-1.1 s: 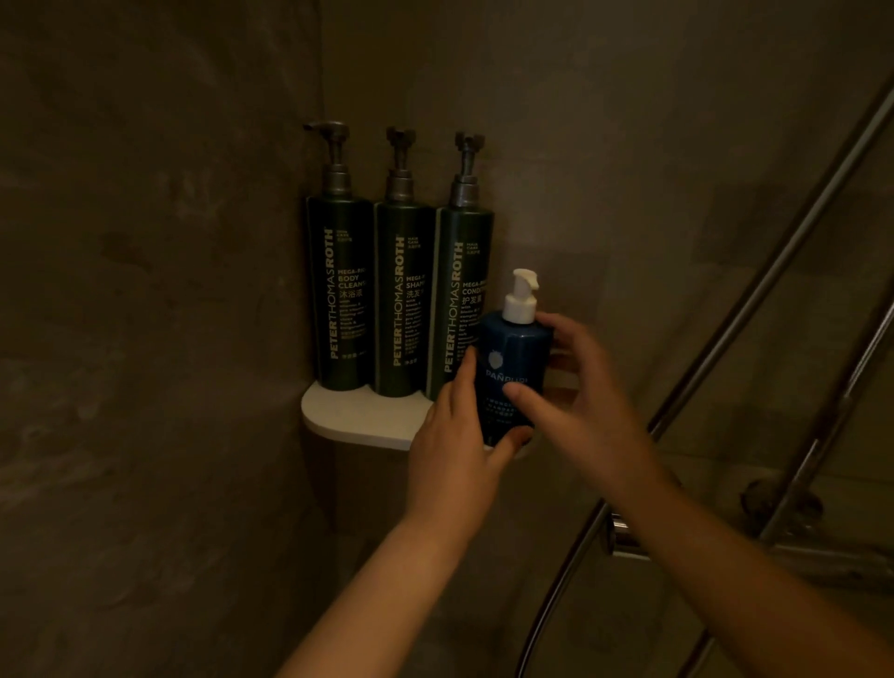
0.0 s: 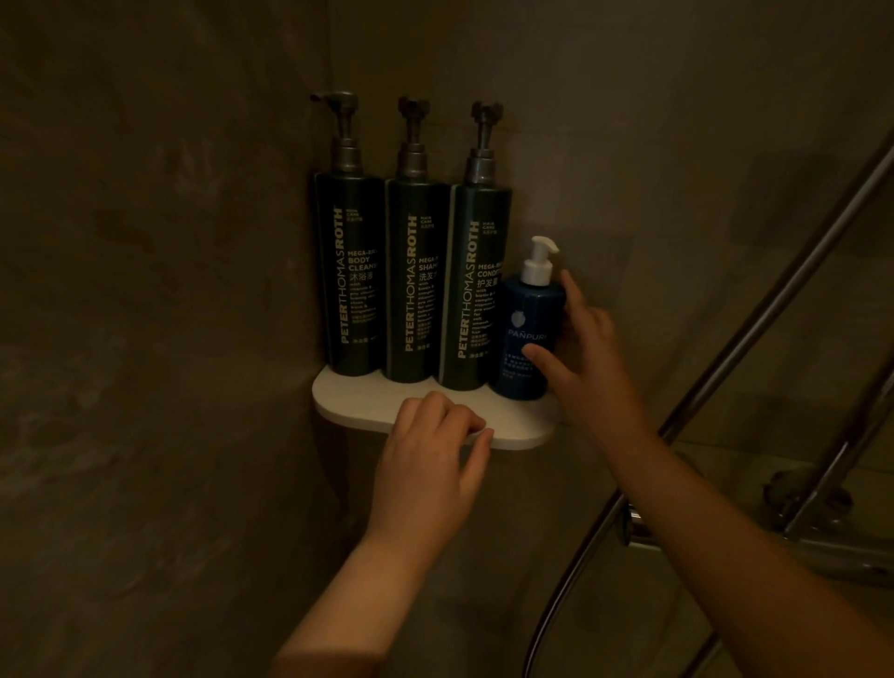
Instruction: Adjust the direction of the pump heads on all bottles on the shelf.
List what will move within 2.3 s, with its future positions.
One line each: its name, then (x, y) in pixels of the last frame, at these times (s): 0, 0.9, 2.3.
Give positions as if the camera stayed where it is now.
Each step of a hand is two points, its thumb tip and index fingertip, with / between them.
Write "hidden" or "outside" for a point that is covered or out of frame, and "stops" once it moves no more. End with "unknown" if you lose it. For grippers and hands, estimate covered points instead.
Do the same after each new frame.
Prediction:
left hand: (485, 434)/(479, 426) (490, 460)/(484, 418) (482, 500)/(483, 408)
right hand: (527, 346)/(568, 272) (535, 483)/(529, 444) (535, 512)/(532, 430)

